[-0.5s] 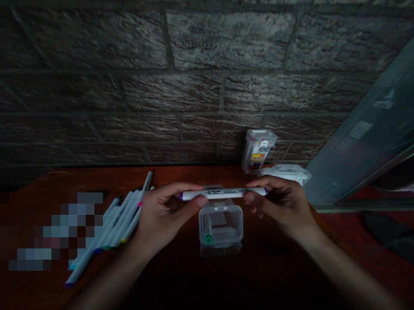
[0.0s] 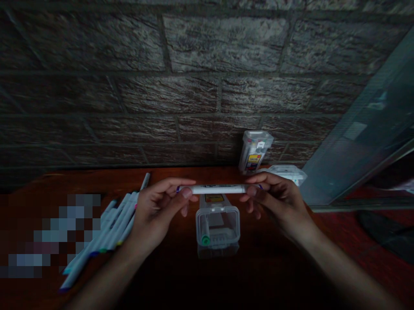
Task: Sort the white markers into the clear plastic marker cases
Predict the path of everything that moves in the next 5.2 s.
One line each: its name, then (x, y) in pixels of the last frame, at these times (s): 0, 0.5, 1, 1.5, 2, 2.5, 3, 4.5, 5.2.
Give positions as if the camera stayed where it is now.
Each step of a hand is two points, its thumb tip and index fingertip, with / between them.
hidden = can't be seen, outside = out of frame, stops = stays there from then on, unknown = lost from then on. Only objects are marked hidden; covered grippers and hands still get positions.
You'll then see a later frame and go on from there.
white marker with purple ends: (219, 189) (218, 188) (218, 187) (218, 188) (219, 196) (221, 195) (221, 198) (218, 186) (218, 186)
left hand: (190, 190)/(195, 182) (182, 184)/(192, 177) (178, 183)/(191, 176) (191, 190)/(195, 179) (203, 197)/(198, 194) (200, 197)/(199, 190) (203, 200)/(201, 194) (182, 186)/(191, 178) (179, 184)/(191, 176)
right hand: (248, 188)/(246, 184) (258, 184)/(249, 180) (261, 181)/(247, 177) (251, 187)/(246, 182) (238, 201)/(247, 193) (240, 197)/(243, 191) (238, 201)/(242, 195) (257, 182)/(250, 180) (261, 180)/(251, 179)

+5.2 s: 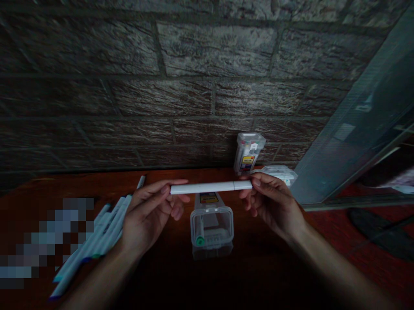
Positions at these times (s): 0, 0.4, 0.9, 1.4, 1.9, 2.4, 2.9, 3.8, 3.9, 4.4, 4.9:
white marker with purple ends: (211, 187) (211, 186) (214, 193) (214, 196) (213, 193) (212, 187) (213, 186) (213, 189) (213, 190) (215, 195) (215, 194)
left hand: (173, 185)/(185, 178) (177, 185)/(187, 177) (193, 196)/(194, 186) (197, 200)/(195, 194) (190, 196)/(193, 188) (178, 188)/(187, 179) (174, 186)/(187, 176) (190, 190)/(192, 182) (193, 192)/(192, 185) (199, 199)/(193, 194) (198, 198)/(195, 192)
right hand: (252, 181)/(243, 180) (249, 180)/(240, 179) (234, 194)/(239, 190) (230, 200)/(240, 195) (238, 193)/(239, 189) (247, 183)/(240, 178) (253, 180)/(241, 175) (238, 189)/(237, 183) (236, 191)/(238, 185) (231, 199)/(241, 194) (233, 197)/(237, 191)

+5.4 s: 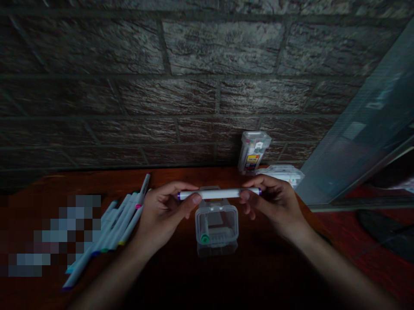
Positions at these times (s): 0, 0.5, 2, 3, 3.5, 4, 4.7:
white marker with purple ends: (219, 194) (218, 187) (218, 184) (219, 196) (219, 195) (218, 189) (219, 184)
left hand: (201, 195)/(198, 191) (189, 185)/(194, 180) (183, 182)/(193, 177) (205, 200)/(200, 194) (204, 198)/(201, 192) (194, 188)/(196, 183) (182, 181)/(193, 176)
right hand: (240, 194)/(242, 192) (249, 187)/(244, 183) (257, 178)/(255, 187) (234, 197)/(243, 194) (236, 195)/(244, 194) (244, 188)/(246, 185) (257, 178)/(250, 180)

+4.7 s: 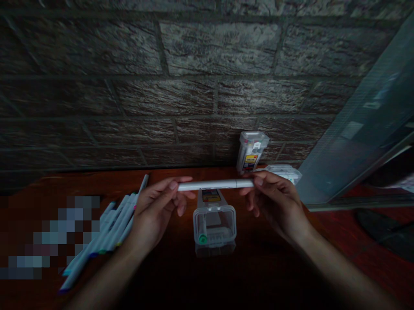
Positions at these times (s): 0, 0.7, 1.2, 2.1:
white marker with purple ends: (216, 184) (215, 184) (215, 185) (219, 195)
left hand: (180, 181)/(191, 177) (177, 180)/(190, 177) (184, 181)/(192, 176) (202, 196)/(199, 195)
right hand: (254, 178)/(247, 180) (257, 177)/(250, 182) (249, 179)/(244, 180) (236, 192)/(245, 190)

